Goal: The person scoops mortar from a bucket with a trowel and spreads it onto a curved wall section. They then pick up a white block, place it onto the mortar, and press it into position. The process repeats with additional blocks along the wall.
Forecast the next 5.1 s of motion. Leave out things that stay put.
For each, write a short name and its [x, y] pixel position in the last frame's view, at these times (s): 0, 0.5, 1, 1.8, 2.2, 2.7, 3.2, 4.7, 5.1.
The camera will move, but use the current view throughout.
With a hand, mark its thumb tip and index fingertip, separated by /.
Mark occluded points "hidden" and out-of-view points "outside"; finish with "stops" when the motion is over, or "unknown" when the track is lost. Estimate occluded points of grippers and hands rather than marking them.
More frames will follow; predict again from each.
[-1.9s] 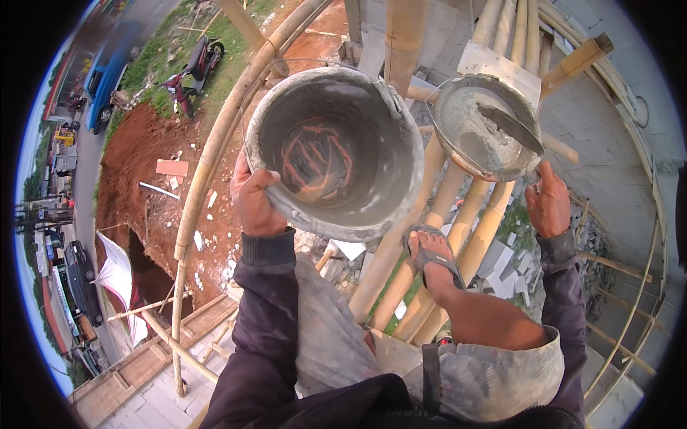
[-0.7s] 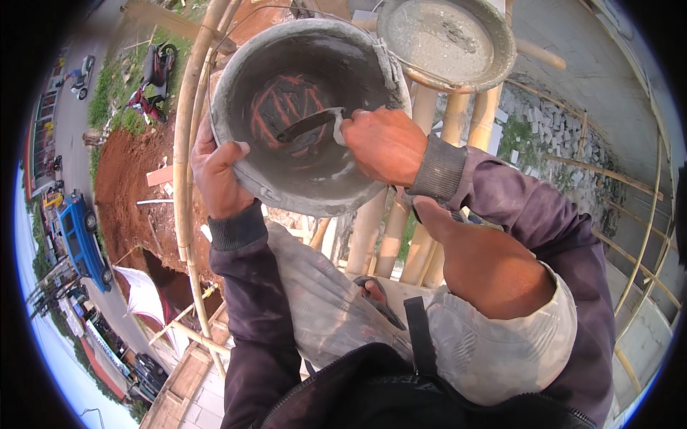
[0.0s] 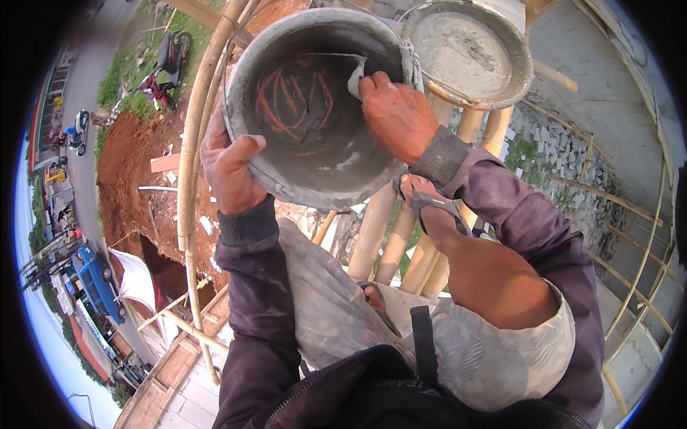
empty cement-stained bucket with red marks inside: [322, 109] [321, 103] [305, 103] [295, 103] [297, 101] [293, 88] [282, 102] [314, 113] hidden
round-bladed trowel with orange handle: [343, 60] [343, 66] [313, 125] [342, 68] [308, 143] [275, 129] [499, 46] [542, 63] [539, 64]
left hand: [257, 144]/[240, 88] [262, 143]/[243, 83] [239, 158]/[223, 95] [253, 154]/[235, 85] [223, 167]/[201, 98] [224, 160]/[203, 99] [232, 130]/[214, 97] [284, 108]/[281, 117] [312, 38]/[322, 12]
right hand: [377, 108]/[375, 95] [373, 113]/[373, 101] [341, 146]/[341, 136] [365, 109]/[380, 114] [333, 141]/[338, 165] [315, 131]/[298, 158] [519, 98]/[528, 88] [541, 118]/[540, 112] [540, 115]/[535, 115]

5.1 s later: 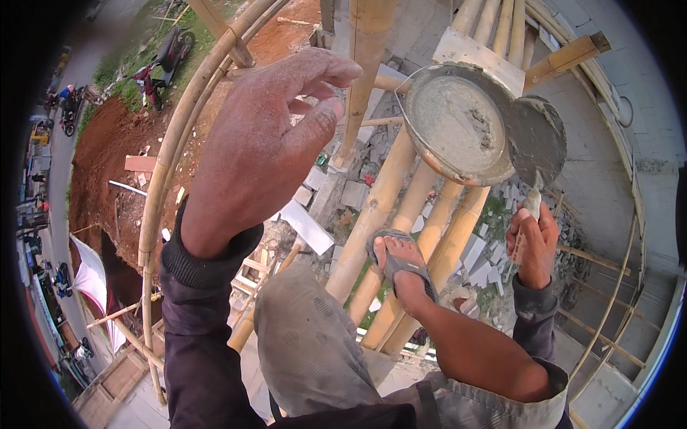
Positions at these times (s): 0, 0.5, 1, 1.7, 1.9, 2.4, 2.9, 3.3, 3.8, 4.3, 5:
bucket full of wet mortar: [460, 123] [460, 123] [460, 123] [446, 128] [469, 158] [456, 156] [447, 140] [448, 140] [450, 138] [460, 160] [445, 162]
round-bladed trowel with orange handle: [536, 161] [529, 157] [493, 121] [499, 158] [497, 156] [469, 152] hidden hidden hidden [460, 170] [455, 159]
left hand: [321, 115]/[338, 82] [542, 324]/[561, 289] [409, 101]/[388, 103] [526, 100]/[517, 113] [521, 109]/[505, 122] [507, 112]/[489, 131] [540, 162]/[526, 165] [543, 161]/[528, 166] [542, 160]/[527, 164] [524, 133]/[507, 147] [514, 114]/[504, 127]
right hand: [525, 212]/[519, 210] [521, 182]/[524, 181] [505, 149]/[510, 141] [508, 164]/[510, 159] [507, 177]/[509, 170] [469, 187]/[472, 181] [468, 174]/[470, 158] [477, 186]/[477, 163] [473, 180]/[472, 165] [464, 180]/[465, 177] [465, 163]/[469, 162]

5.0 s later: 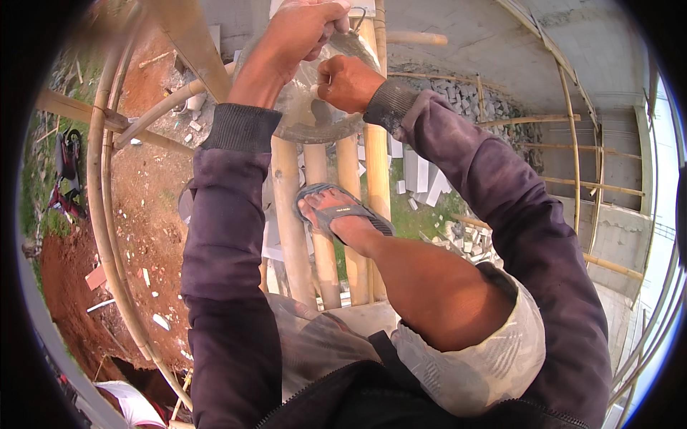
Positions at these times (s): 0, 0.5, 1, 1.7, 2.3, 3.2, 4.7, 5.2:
bucket full of wet mortar: [309, 94] [318, 86] [305, 88] [305, 90] [308, 83] [286, 69] [174, 341] [249, 422]
round-bladed trowel with orange handle: [317, 86] [318, 94] [319, 86] [329, 70] [327, 104] hidden hidden hidden
left hand: [337, 10]/[334, 27] [317, 4]/[316, 22] [342, 4]/[338, 26] [334, 2]/[331, 22] [340, 26]/[338, 46] [370, 8]/[355, 30] [106, 307]/[129, 282] outside/[177, 418]
right hand: [327, 84]/[333, 81] [328, 97]/[336, 96] [357, 102]/[351, 94] [339, 76]/[342, 77] [336, 101]/[338, 100] [353, 90]/[343, 84] [189, 218]/[189, 228] [191, 248]/[192, 244]

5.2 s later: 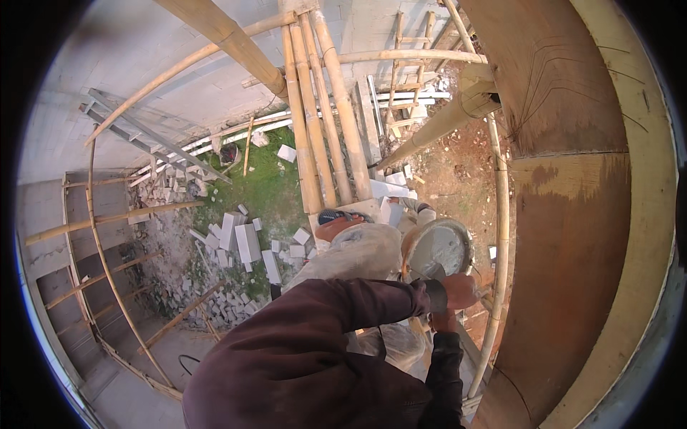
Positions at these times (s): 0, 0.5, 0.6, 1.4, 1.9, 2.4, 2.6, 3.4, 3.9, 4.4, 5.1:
bucket full of wet mortar: [438, 251] [430, 241] [427, 236] [406, 162] [416, 124] [403, 118] [384, 96] [390, 71] [391, 56] [397, 39] [411, 49]
round-bladed trowel with orange handle: hidden hidden hidden hidden hidden hidden hidden [338, 92] [336, 139] [337, 98] [319, 106]
left hand: [476, 293]/[465, 291] [474, 296]/[463, 296] [473, 292]/[461, 293] [403, 224]/[394, 221] [415, 169]/[398, 162] [380, 117]/[363, 112] [365, 95]/[353, 88] [351, 62]/[331, 54] [324, 59]/[299, 53] [322, 44]/[295, 41] [335, 68]/[309, 59]
right hand: [430, 316]/[430, 313] [427, 307]/[424, 312] [424, 305]/[420, 309] [383, 223]/[377, 230] [355, 187]/[349, 202] [338, 124]/[328, 131] [325, 98]/[313, 106] [319, 73]/[309, 86] [286, 100]/[285, 119] [258, 73]/[251, 104] [274, 89]/[266, 103]

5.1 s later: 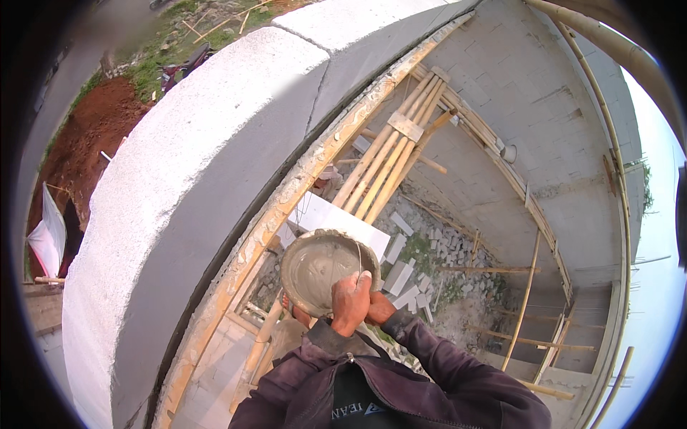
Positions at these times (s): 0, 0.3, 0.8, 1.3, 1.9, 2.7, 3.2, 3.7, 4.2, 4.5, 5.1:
bucket full of wet mortar: [327, 270] [330, 266] [336, 254] [334, 243] [358, 217] [382, 182] [383, 175] [394, 167] [396, 162] [382, 176] [337, 219]
round-bladed trowel with orange handle: [349, 282] [356, 282] [351, 260] [342, 270] [368, 236] [384, 203] [387, 200] [396, 199] [433, 177] [457, 135] outside
left hand: [366, 273]/[361, 287] [362, 265]/[357, 279] [344, 257]/[346, 269] [346, 246]/[348, 258] [368, 219]/[364, 228] [396, 190]/[395, 200] [398, 186]/[399, 195] [406, 178]/[407, 187] [412, 172]/[409, 179] [394, 183]/[392, 190] [348, 223]/[350, 231]
right hand: [353, 308]/[357, 309] [365, 304]/[368, 297] [357, 283]/[362, 279] [344, 280]/[348, 280] [381, 259]/[383, 256] [397, 229]/[402, 228] [402, 227]/[404, 225] [408, 225]/[410, 224] [454, 202]/[455, 202] [487, 157]/[486, 161] outside

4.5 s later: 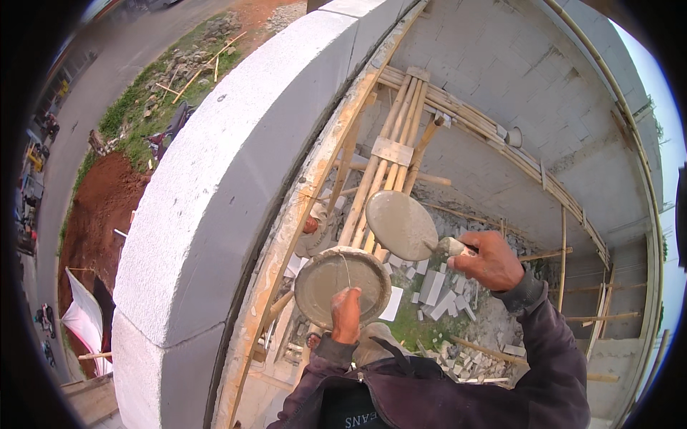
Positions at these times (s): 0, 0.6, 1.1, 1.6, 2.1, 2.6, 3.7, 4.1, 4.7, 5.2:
bucket full of wet mortar: [341, 286] [316, 321] [314, 326] [323, 324] [321, 323] [324, 320] [322, 304] [315, 312] [318, 319] [319, 327]
round-bladed trowel with orange handle: [413, 233] outside [366, 0] [411, 95] [376, 313] [348, 310] [392, 25] [351, 1] [300, 53] [350, 178]
left hand: [356, 289]/[354, 301] [326, 323]/[331, 329] [323, 330]/[327, 333] [336, 326]/[340, 333] [349, 326]/[354, 335] [351, 317]/[356, 330] [339, 300]/[343, 302] [329, 309]/[334, 309] [331, 317]/[336, 316] [332, 321]/[335, 325]
right hand: [455, 262]/[459, 256] outside outside/[375, 8] [389, 79]/[381, 64] [401, 327]/[403, 318] [378, 340]/[383, 331] [427, 41]/[430, 54] [366, 5]/[353, 13] [325, 56]/[304, 73] [392, 206]/[367, 217]

